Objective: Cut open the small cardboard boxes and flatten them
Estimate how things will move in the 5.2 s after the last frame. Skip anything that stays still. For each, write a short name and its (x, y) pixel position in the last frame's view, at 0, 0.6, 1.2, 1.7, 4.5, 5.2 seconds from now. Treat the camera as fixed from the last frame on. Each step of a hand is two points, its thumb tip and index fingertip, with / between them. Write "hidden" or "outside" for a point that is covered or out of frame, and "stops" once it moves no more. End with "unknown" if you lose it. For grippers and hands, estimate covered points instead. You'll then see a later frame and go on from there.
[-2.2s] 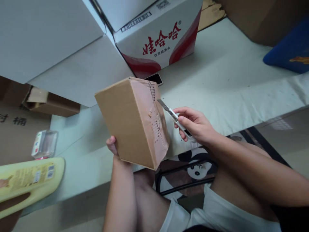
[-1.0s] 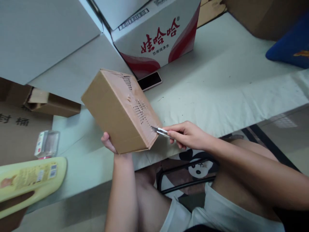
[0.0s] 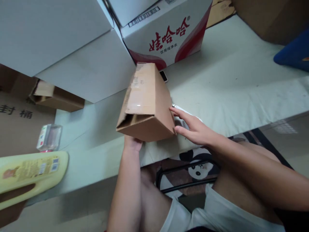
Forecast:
small brown cardboard box with torn tape: (146, 103) (147, 107) (152, 105) (155, 102) hidden hidden
left hand: (129, 122)/(135, 117) (129, 139)/(125, 114) (123, 122)/(127, 115) unknown
right hand: (173, 128)/(167, 109) (176, 118)/(172, 103) (181, 115)/(181, 98) (170, 126)/(170, 110) unknown

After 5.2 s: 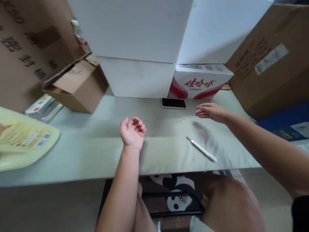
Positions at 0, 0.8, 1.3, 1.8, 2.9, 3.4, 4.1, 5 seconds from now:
silver utility knife: (203, 150) (203, 150) (203, 150) (203, 150) (203, 150) (203, 150) (197, 137) (193, 136)
small brown cardboard box with perforated seam: (77, 86) (64, 87) (100, 109) (163, 143) (181, 123) (163, 124) (161, 119) (161, 121)
left hand: (127, 117)/(136, 121) (95, 129)/(99, 132) (61, 149)/(65, 146) (138, 131)/(137, 118) (147, 126)/(161, 132) (142, 130)/(148, 124) (141, 123)/(149, 122) (141, 124)/(148, 118)
right hand: (197, 109)/(197, 108) (69, 110)/(71, 98) (109, 119)/(111, 104) (186, 146)/(182, 138) (210, 139)/(203, 128) (190, 137)/(187, 130) (195, 136)/(190, 133) (192, 138)/(184, 132)

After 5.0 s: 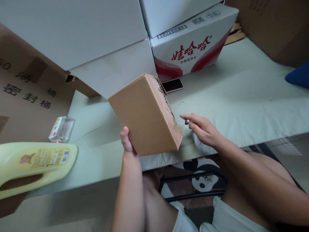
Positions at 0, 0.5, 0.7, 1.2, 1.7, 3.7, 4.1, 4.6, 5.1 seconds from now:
silver utility knife: (189, 121) (190, 121) (189, 121) (188, 123) (187, 126) (186, 127) (185, 126) (186, 126) (188, 122)
small brown cardboard box with perforated seam: (145, 116) (146, 116) (147, 117) (149, 117) (151, 118) (152, 119) (152, 119) (153, 119) (149, 119)
left hand: (123, 126)/(134, 116) (124, 126)/(133, 115) (126, 126)/(135, 117) (129, 126)/(138, 119) (131, 126)/(141, 119) (135, 125)/(146, 117) (134, 126)/(144, 119) (134, 125)/(145, 119) (130, 127)/(138, 119)
right hand: (189, 123)/(178, 119) (189, 122)/(180, 118) (188, 124)/(180, 119) (185, 125)/(178, 122) (185, 128)/(178, 126) (183, 130)/(177, 127) (182, 130)/(176, 126) (183, 129)/(178, 125) (187, 125)/(182, 126)

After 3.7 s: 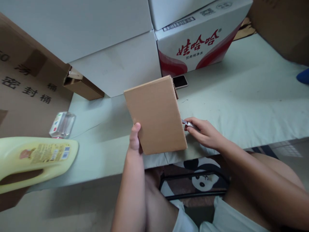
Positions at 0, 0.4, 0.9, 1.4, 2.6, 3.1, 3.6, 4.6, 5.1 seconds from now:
left hand: (138, 122)/(149, 114) (136, 123)/(147, 116) (137, 122)/(147, 116) (132, 124)/(141, 116) (133, 126)/(140, 115) (135, 126)/(141, 114) (136, 126)/(142, 114) (136, 126)/(141, 114) (137, 125)/(144, 114)
right hand: (187, 128)/(181, 125) (186, 128)/(180, 125) (187, 128)/(182, 123) (192, 123)/(186, 124) (189, 125)/(186, 121) (190, 124)/(183, 126) (190, 124)/(186, 130) (189, 125)/(185, 130) (188, 126)/(183, 130)

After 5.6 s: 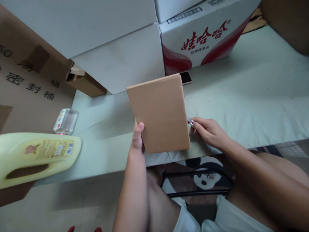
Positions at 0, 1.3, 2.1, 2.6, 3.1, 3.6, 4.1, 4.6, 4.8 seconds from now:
small brown cardboard box with perforated seam: (159, 114) (160, 114) (161, 112) (161, 112) (161, 113) (160, 113) (143, 107) (150, 111) (152, 111)
left hand: (140, 123)/(145, 111) (140, 122)/(147, 111) (141, 122)/(145, 109) (141, 122)/(145, 109) (141, 122)/(146, 109) (141, 122)/(146, 112) (118, 125)/(130, 111) (131, 124)/(137, 110) (135, 125)/(139, 109)
right hand: (192, 124)/(186, 128) (192, 124)/(186, 128) (191, 125)/(190, 132) (191, 125)/(190, 133) (191, 125)/(190, 133) (191, 125)/(190, 133) (193, 125)/(186, 127) (190, 127)/(182, 124) (189, 127)/(182, 125)

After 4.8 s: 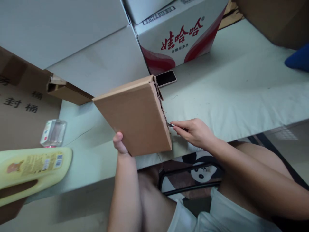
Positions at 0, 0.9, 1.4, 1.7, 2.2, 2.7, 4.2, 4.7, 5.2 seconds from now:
silver utility knife: (175, 126) (175, 129) (175, 131) (174, 129) (175, 131) (175, 131) (172, 134) stops
left hand: (117, 132)/(122, 115) (115, 131)/(119, 114) (123, 129)/(127, 112) (112, 131)/(116, 115) (122, 129)/(126, 114) (111, 134)/(114, 117) (116, 129)/(121, 114) (114, 129)/(122, 115) (118, 129)/(124, 115)
right hand: (174, 128)/(168, 126) (175, 131)/(168, 130) (174, 132)/(168, 130) (174, 130)/(168, 130) (175, 132)/(168, 131) (174, 132)/(170, 133) (172, 135)/(166, 135) (174, 135)/(170, 138) (174, 135)/(169, 135)

